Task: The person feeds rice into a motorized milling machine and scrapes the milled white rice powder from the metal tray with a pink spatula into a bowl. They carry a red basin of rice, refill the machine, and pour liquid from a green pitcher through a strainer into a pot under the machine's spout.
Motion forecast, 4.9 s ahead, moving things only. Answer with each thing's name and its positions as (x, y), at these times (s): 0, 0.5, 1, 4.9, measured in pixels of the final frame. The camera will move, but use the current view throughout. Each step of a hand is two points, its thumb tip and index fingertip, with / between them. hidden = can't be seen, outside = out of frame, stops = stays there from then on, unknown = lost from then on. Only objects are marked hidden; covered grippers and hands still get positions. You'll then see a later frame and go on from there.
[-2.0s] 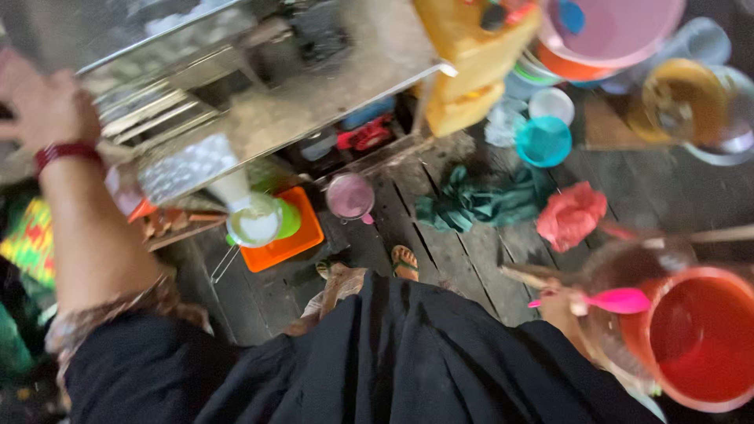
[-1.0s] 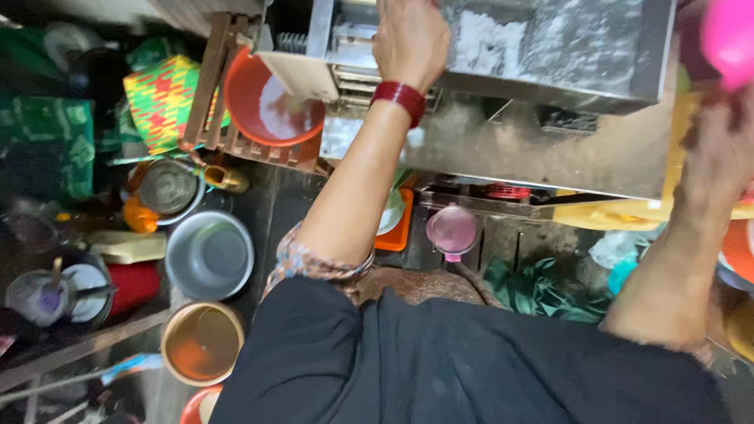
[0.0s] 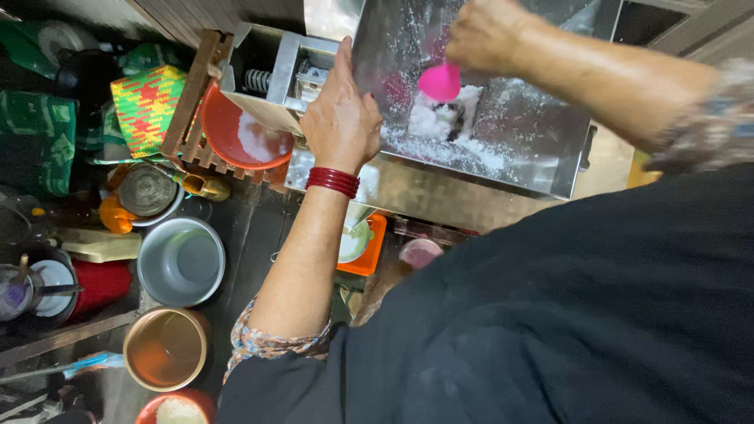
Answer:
pink plastic spatula: (442, 80) (469, 131) (430, 122) (495, 77)
left hand: (368, 99)/(339, 36) (372, 100)/(340, 36) (374, 97)/(340, 34) (397, 69)/(365, 48)
right hand: (473, 60)/(486, 53) (498, 132)/(507, 132) (454, 130)/(457, 121) (516, 109)/(525, 104)

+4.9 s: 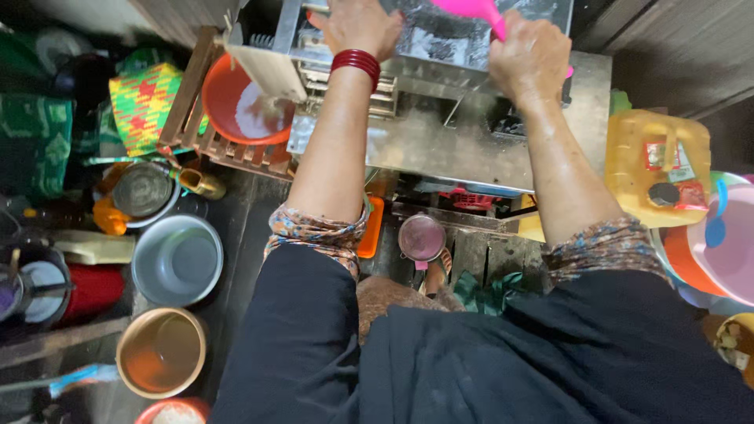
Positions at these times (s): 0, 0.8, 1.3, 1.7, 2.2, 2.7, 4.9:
pink plastic spatula: (481, 9) (449, 8) (440, 58) (444, 79) (428, 66) (448, 49) outside
left hand: (395, 10)/outside (374, 31)/outside (364, 31)/outside (369, 28)/outside (374, 25)/outside (377, 20)/outside (294, 323)/(275, 305)
right hand: (502, 36)/(509, 33) (496, 26)/(489, 21) (457, 47)/(461, 47) (462, 65)/(471, 64) (455, 52)/(462, 52) (480, 56)/(477, 59) (490, 11)/(485, 5)

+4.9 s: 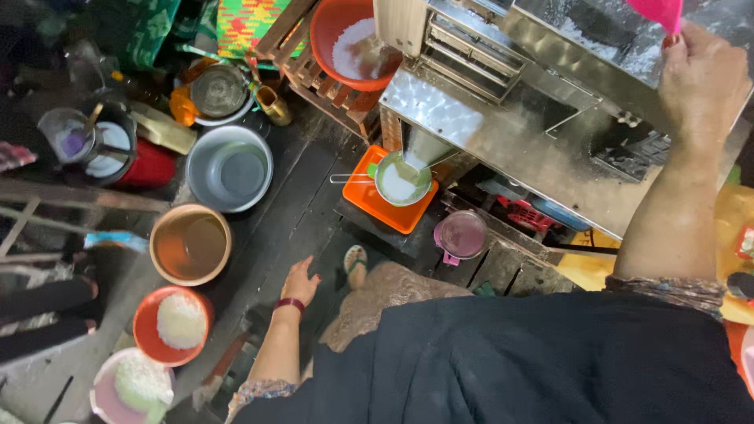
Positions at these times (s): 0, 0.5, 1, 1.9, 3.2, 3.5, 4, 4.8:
pink plastic spatula: (663, 12) hidden hidden (381, 98) (355, 88) (366, 87) (363, 81) (413, 331)
left hand: (322, 273)/(310, 249) (233, 261)/(223, 244) (283, 162)/(278, 138) (325, 99)/(333, 68) (315, 110)/(330, 76) (317, 111)/(331, 71) (310, 110)/(330, 67) (252, 162)/(254, 129)

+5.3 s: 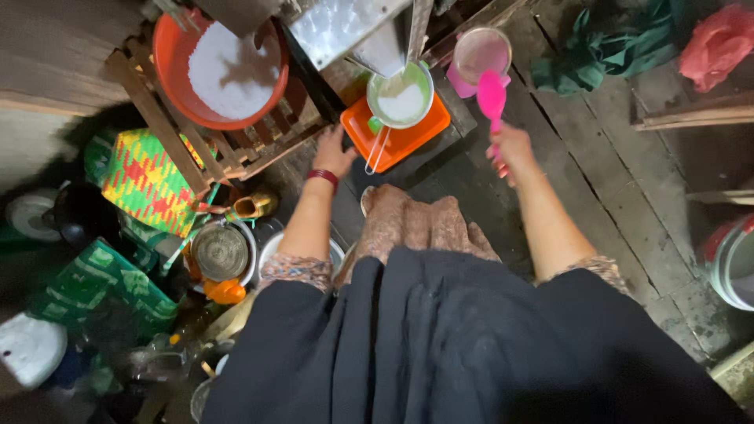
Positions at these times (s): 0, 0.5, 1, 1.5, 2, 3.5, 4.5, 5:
pink plastic spatula: (494, 112) (410, 99) (397, 100) (402, 102) (407, 120) outside (683, 50) (318, 90)
empty red basin: hidden hidden hidden hidden hidden outside (610, 50) (305, 166)
left hand: (365, 144)/(345, 111) (392, 161)/(371, 123) (363, 162)/(369, 123) (364, 162)/(367, 124) (364, 156)/(365, 120) (415, 154)/(407, 125) (472, 116)/(449, 106) (319, 227)/(322, 219)
right hand: (491, 124)/(485, 124) (408, 116)/(407, 96) (404, 112)/(396, 92) (408, 119)/(402, 103) (414, 120)/(399, 123) outside (628, 95)/(616, 91) (352, 119)/(339, 113)

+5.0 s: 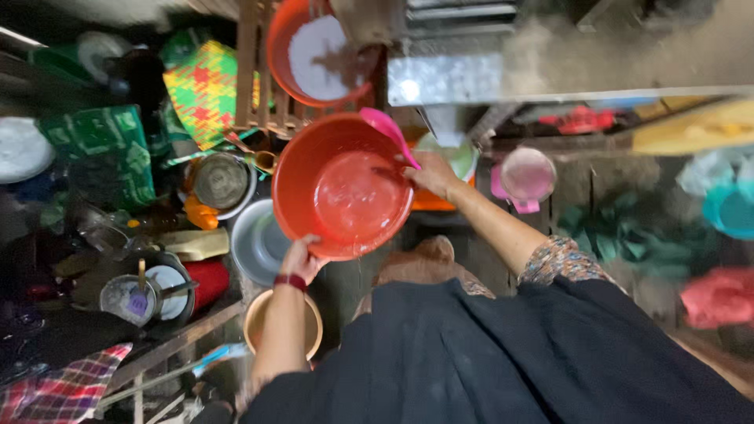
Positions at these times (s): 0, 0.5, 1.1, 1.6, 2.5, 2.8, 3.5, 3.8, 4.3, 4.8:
pink plastic spatula: (391, 134) (372, 85) (376, 195) (421, 253) outside outside outside outside outside outside
red basin with white powder: (320, 53) (314, 36) (335, 116) (365, 185) (626, 356) outside outside outside outside outside
empty red basin: (343, 186) (213, 100) outside (327, 52) (376, 126) hidden hidden hidden hidden hidden
left hand: (320, 230)/(327, 225) (243, 163)/(197, 155) (266, 50)/(242, 12) (321, 97)/(285, 81) (546, 305)/(545, 310) (633, 373)/(633, 372) outside outside outside outside
right hand: (402, 172)/(395, 160) (349, 88)/(347, 82) (369, 161)/(366, 162) (408, 230)/(405, 230) (584, 414)/(588, 409) outside outside outside outside outside

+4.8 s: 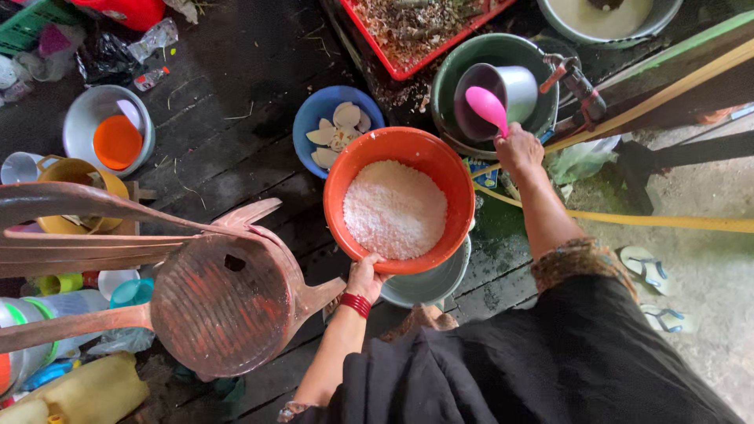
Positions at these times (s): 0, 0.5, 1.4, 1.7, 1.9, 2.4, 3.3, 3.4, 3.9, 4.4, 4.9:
pink plastic spatula: (491, 112) (494, 96) (438, 195) (420, 198) (423, 218) (478, 79) (470, 81) (467, 107) (448, 216) (496, 61) (453, 90)
red basin with white powder: (398, 200) (400, 191) (387, 193) (367, 204) (351, 197) (354, 190) (351, 185) (360, 184) (372, 189) (383, 216) (356, 258)
gray long-handled water dipper: (495, 101) (479, 105) (415, 152) (404, 141) (397, 157) (498, 84) (446, 76) (438, 99) (400, 159) (492, 55) (469, 86)
left hand: (381, 252)/(381, 247) (381, 242)/(377, 233) (384, 241)/(381, 237) (371, 252)/(366, 249) (361, 245)/(358, 244) (370, 244)/(357, 240) (370, 230)/(342, 223) (379, 233)/(362, 224) (394, 239)/(384, 237) (403, 277)/(394, 272) (384, 317)/(367, 315)
right hand: (496, 130)/(505, 131) (485, 126)/(489, 132) (453, 201)/(462, 190) (440, 195)/(444, 184) (438, 203)/(440, 194) (466, 115)/(474, 121) (468, 120)/(465, 121) (470, 138)/(476, 129) (449, 192)/(450, 187) (501, 92)/(506, 91) (470, 113)/(480, 116)

